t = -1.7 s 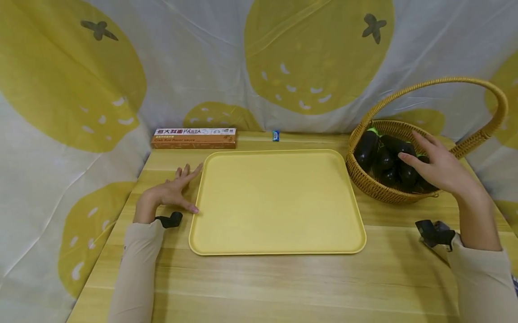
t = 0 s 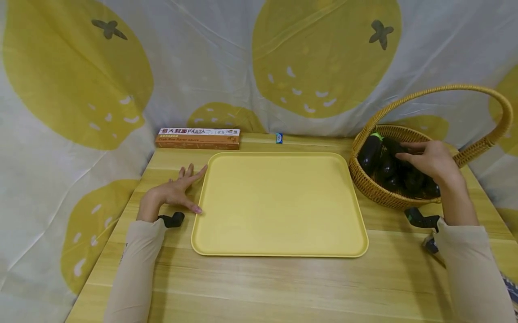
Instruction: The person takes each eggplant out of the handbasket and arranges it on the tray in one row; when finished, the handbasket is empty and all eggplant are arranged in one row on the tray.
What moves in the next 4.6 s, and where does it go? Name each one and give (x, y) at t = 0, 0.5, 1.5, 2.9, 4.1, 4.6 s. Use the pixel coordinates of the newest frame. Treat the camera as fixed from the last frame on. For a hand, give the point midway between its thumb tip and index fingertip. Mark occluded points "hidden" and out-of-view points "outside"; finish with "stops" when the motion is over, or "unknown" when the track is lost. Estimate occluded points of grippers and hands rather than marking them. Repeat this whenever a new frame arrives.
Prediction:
dark purple eggplant: (396, 149) (405, 153) (336, 187) (227, 177) (213, 180) (220, 181)
right hand: (394, 149) (408, 152) (342, 189) (220, 178) (207, 179) (237, 171)

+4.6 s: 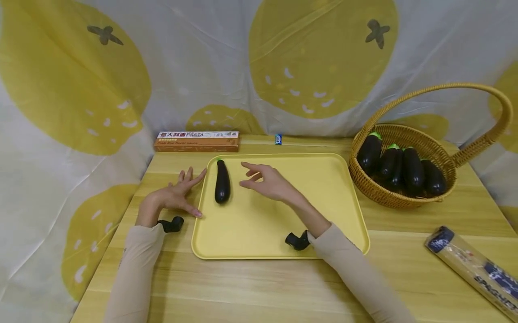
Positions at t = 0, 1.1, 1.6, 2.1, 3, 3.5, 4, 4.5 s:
dark purple eggplant: (413, 170) (413, 170) (413, 170) (409, 170) (403, 169) (398, 166) (400, 165) (399, 173)
right hand: (236, 173) (414, 149) (415, 156) (411, 159) (401, 159) (396, 158) (402, 155) (403, 164)

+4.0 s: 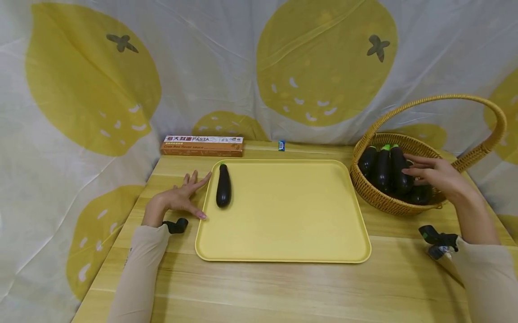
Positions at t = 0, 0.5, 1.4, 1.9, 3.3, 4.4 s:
dark purple eggplant: (400, 170) (399, 178) (288, 187) (245, 184) (237, 185) (237, 185)
right hand: (401, 161) (403, 170) (283, 181) (238, 178) (231, 179) (313, 165)

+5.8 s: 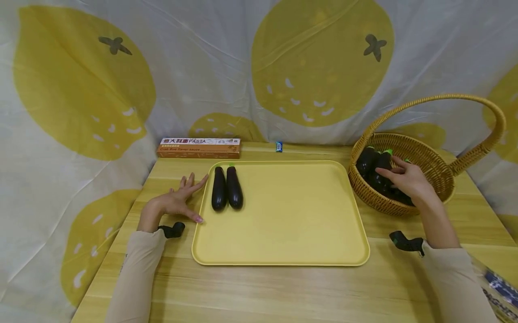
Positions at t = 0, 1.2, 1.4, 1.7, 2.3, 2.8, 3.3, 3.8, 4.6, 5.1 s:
dark purple eggplant: (383, 167) (382, 170) (383, 174) (375, 190) (296, 197) (256, 187) (251, 187) stops
right hand: (382, 161) (387, 166) (387, 172) (379, 186) (292, 195) (251, 185) (245, 185) stops

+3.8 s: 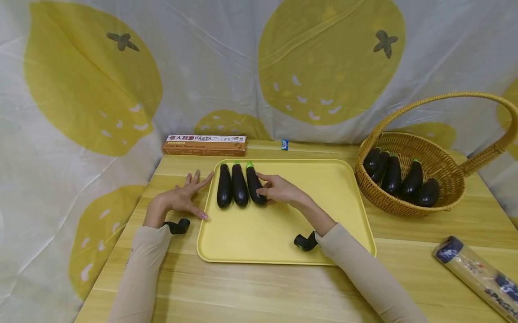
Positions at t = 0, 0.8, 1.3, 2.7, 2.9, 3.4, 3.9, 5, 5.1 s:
dark purple eggplant: (412, 179) (412, 179) (412, 179) (412, 179) (412, 179) (411, 179) (407, 177) (407, 165) (408, 164)
right hand: (250, 183) (248, 182) (250, 182) (417, 167) (421, 168) (413, 166) (406, 165) (402, 157) (402, 156)

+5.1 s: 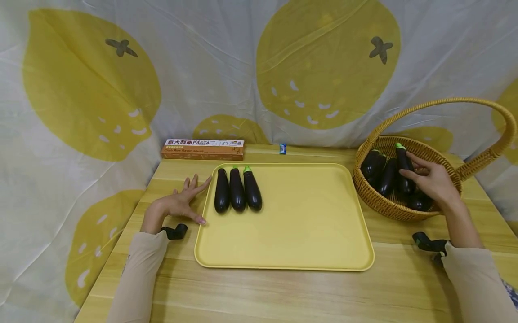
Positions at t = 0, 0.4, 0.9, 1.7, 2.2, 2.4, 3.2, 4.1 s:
dark purple eggplant: (405, 169) (398, 172) (396, 192) (310, 192) (274, 187) stops
right hand: (399, 159) (394, 161) (390, 178) (299, 179) (264, 177) (261, 176) (257, 180) (350, 174)

